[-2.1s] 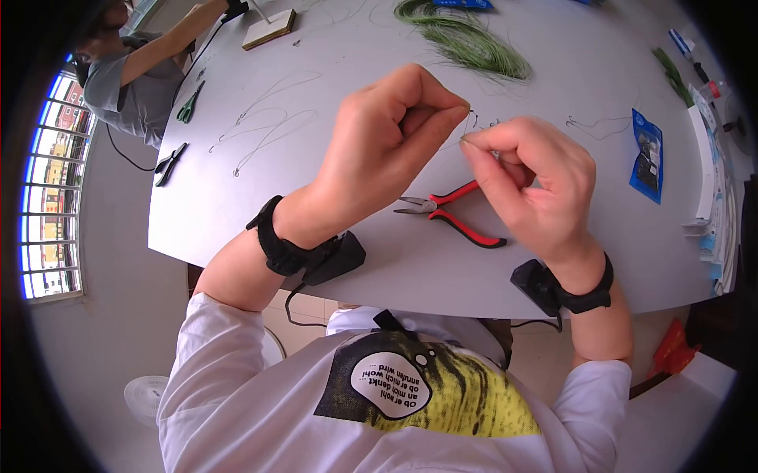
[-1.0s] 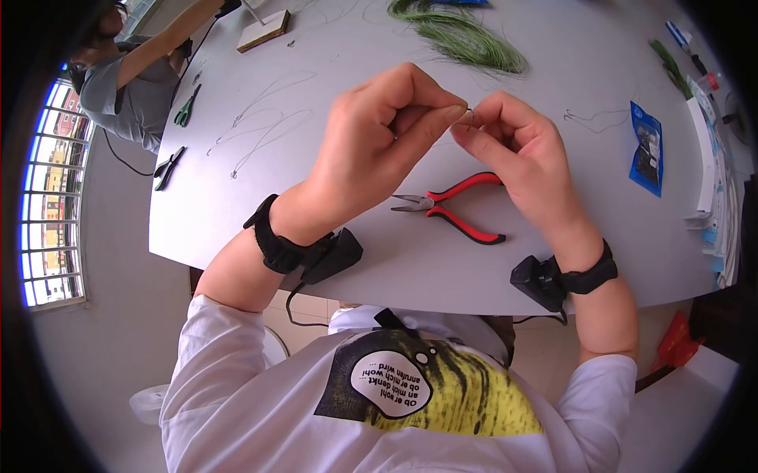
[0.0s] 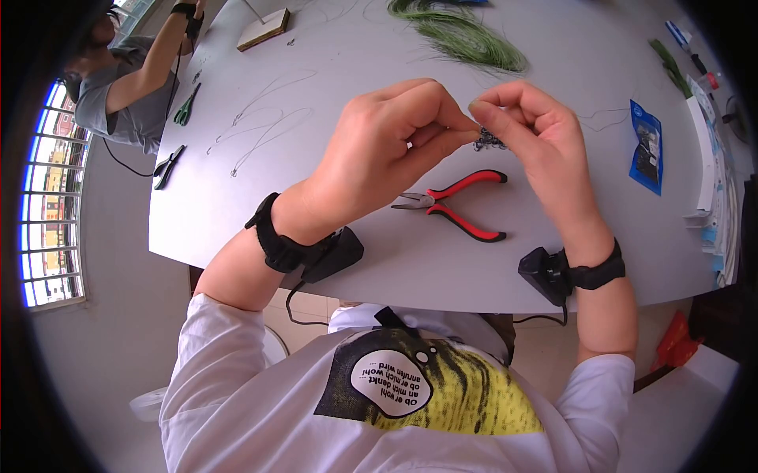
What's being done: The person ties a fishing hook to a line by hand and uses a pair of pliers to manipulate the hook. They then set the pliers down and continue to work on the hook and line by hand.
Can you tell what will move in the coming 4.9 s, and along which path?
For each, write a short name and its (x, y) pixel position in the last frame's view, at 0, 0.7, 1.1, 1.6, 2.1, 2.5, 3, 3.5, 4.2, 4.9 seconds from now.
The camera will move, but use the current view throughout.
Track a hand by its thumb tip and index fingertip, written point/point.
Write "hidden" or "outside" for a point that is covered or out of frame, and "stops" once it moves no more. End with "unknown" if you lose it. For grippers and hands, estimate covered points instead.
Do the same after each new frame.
fishing hook with green line: (480, 129) (467, 114) (479, 130) (468, 108) (475, 123) (480, 131) (483, 139) (458, 110) (461, 109) (439, 83)
left hand: (463, 133)/(455, 130) (444, 114)/(439, 109) (459, 136)/(449, 131) (442, 110)/(441, 109) (453, 129)/(443, 123) (460, 138)/(449, 132) (461, 145)/(458, 140) (449, 93)/(448, 102) (450, 92)/(450, 104) (422, 70)/(431, 86)
right hand: (479, 109)/(476, 111) (475, 135)/(480, 137) (489, 103)/(491, 103) (458, 132)/(463, 139) (493, 118)/(497, 114) (489, 105)/(493, 106) (471, 125)/(466, 126) (481, 111)/(466, 115) (478, 124)/(482, 122) (463, 145)/(475, 130)

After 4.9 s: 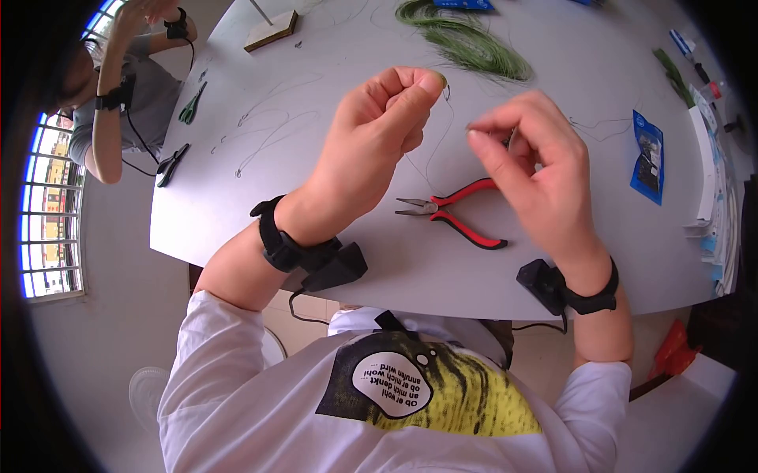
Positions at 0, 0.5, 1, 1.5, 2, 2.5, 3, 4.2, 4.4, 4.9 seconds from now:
fishing hook with green line: (448, 91) (460, 107) (469, 114) (481, 123) (486, 133) (477, 115) (470, 115) (463, 104) (415, 66) (407, 63)
left hand: (431, 78)/(439, 94) (446, 96)/(450, 107) (455, 106)/(460, 115) (465, 133)/(461, 131) (467, 139)/(456, 141) (454, 118)/(453, 119) (447, 115)/(450, 113) (447, 94)/(443, 103) (402, 64)/(411, 71) (387, 56)/(398, 67)
right hand: (469, 153)/(481, 139) (477, 125)/(468, 132) (481, 135)/(489, 133) (497, 130)/(500, 127) (494, 126)/(502, 125) (475, 123)/(471, 134) (466, 150)/(476, 156) (446, 166)/(450, 174) (447, 185)/(453, 181) (439, 237)/(426, 192)

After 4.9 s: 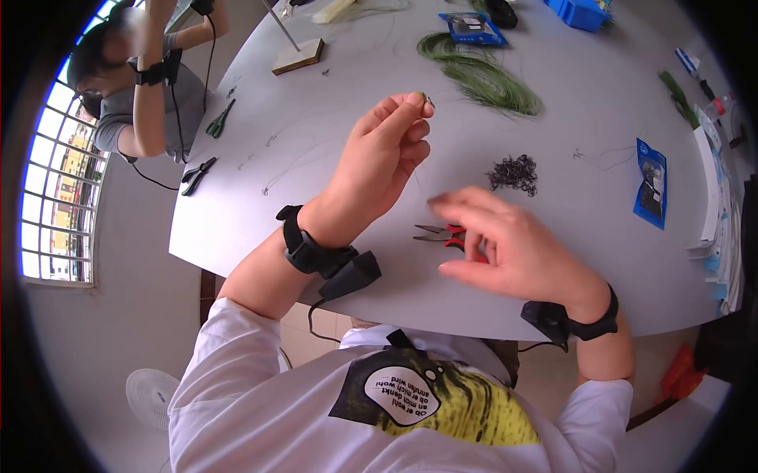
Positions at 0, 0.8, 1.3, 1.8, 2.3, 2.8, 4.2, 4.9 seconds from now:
red-handled pliers: (457, 236) (475, 209) (465, 233) (492, 180) (516, 146) (515, 147) (660, 136) (480, 226)
fishing hook with green line: (430, 103) (441, 106) (449, 114) (449, 114) (456, 120) (460, 124) (442, 106) (462, 126)
left hand: (412, 96)/(422, 106) (429, 98)/(432, 109) (438, 106)/(439, 115) (438, 105)/(440, 115) (444, 112)/(446, 121) (449, 119)/(447, 124) (433, 106)/(427, 113) (453, 122)/(448, 127)
right hand: (453, 260)/(443, 220) (495, 227)/(487, 207) (481, 245)/(488, 230) (498, 211)/(516, 203) (522, 166)/(538, 131) (521, 165)/(533, 135) (657, 135)/(665, 138) (492, 238)/(497, 215)

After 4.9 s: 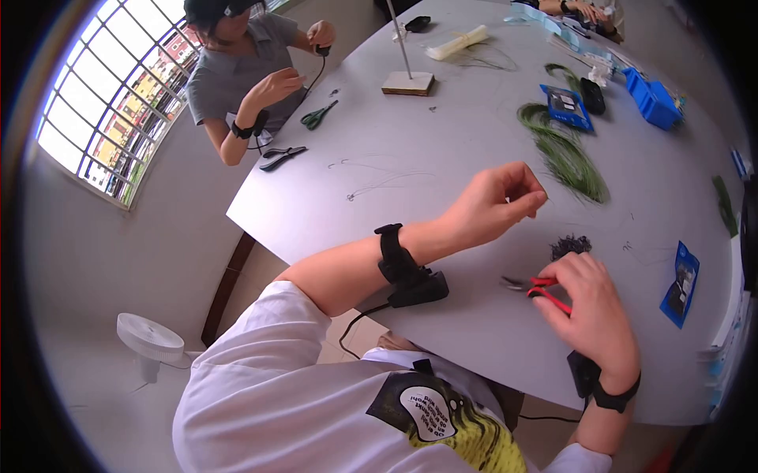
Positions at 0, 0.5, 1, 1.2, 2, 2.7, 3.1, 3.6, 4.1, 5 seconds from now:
red-handled pliers: (537, 287) (521, 294) stops
fishing hook with green line: (548, 200) (555, 217) (561, 229) (563, 231) (583, 205) (610, 173) (606, 171) (605, 169) (488, 135) (572, 221)
left hand: (543, 195)/(537, 197) (549, 216)/(543, 217) (552, 229)/(550, 225) (552, 230)/(550, 225) (573, 201)/(568, 194) (592, 170)/(590, 163) (588, 172)/(587, 163) (590, 170)/(585, 162) (474, 136)/(469, 136) (550, 209)/(552, 217)
right hand: (546, 299)/(554, 281) (532, 299)/(535, 281) (566, 240)/(563, 234) (568, 239)/(568, 242) (592, 217)/(586, 218) (621, 177)/(616, 180) (615, 176)/(613, 181) (615, 176)/(617, 178) (631, 180)/(630, 190) (634, 150)/(616, 155)

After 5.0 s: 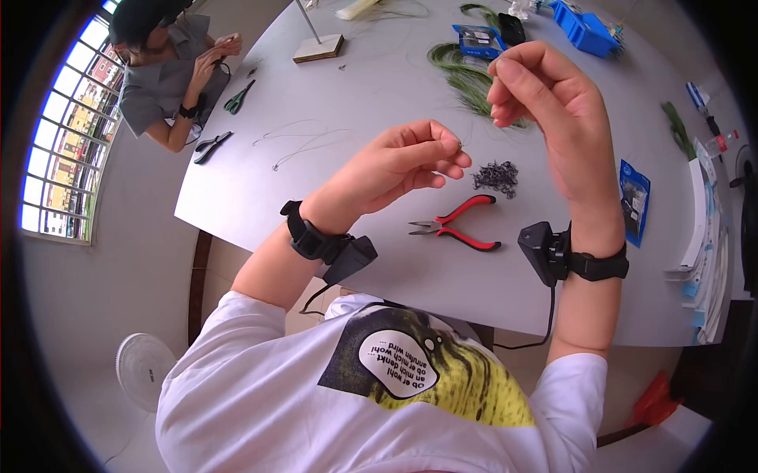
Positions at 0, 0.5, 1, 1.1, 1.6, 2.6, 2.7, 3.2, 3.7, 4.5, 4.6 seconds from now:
fishing hook with green line: (463, 147) (433, 120) (298, 106) (290, 107) hidden hidden hidden hidden hidden (290, 102) (290, 102)
fishing hook with green line: (559, 167) (559, 167) (559, 167) (559, 167) (559, 167) (559, 167) (557, 166) (558, 166) (549, 158) (500, 155) (500, 156)
left hand: (446, 139)/(453, 147) (427, 117)/(425, 123) (296, 101)/(293, 102) (285, 104)/(283, 105) (303, 75)/(316, 55) (138, 308)/(120, 191) (138, 297)/(128, 168) unknown
right hand: (508, 65)/(493, 74) (539, 65)/(537, 73) (508, 121)/(516, 126) (523, 129)/(531, 132) (597, 158)/(600, 159) (578, 172)/(581, 173) (575, 176)/(579, 177) (572, 172)/(576, 170) (559, 164)/(566, 164) (511, 156)/(517, 155) (511, 156)/(517, 154)

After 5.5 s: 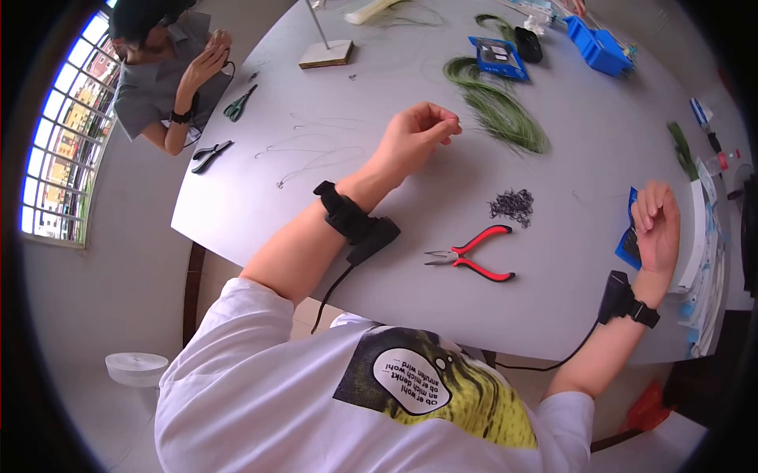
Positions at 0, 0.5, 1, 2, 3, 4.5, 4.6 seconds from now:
fishing hook with green line: (461, 123) (459, 121) (459, 121) (513, 196) (511, 192) stops
left hand: (454, 120)/(453, 124) (453, 118)/(451, 122) (455, 118)/(452, 119) (511, 192)/(516, 183) (506, 196)/(514, 186) (509, 186)/(505, 188) (506, 188)/(502, 192)
right hand: (666, 191)/(660, 209) (689, 195)/(679, 212) (700, 198)/(685, 200) (524, 208)/(525, 202) (513, 212)/(522, 209) (525, 192)/(531, 193) (528, 193)/(532, 194)

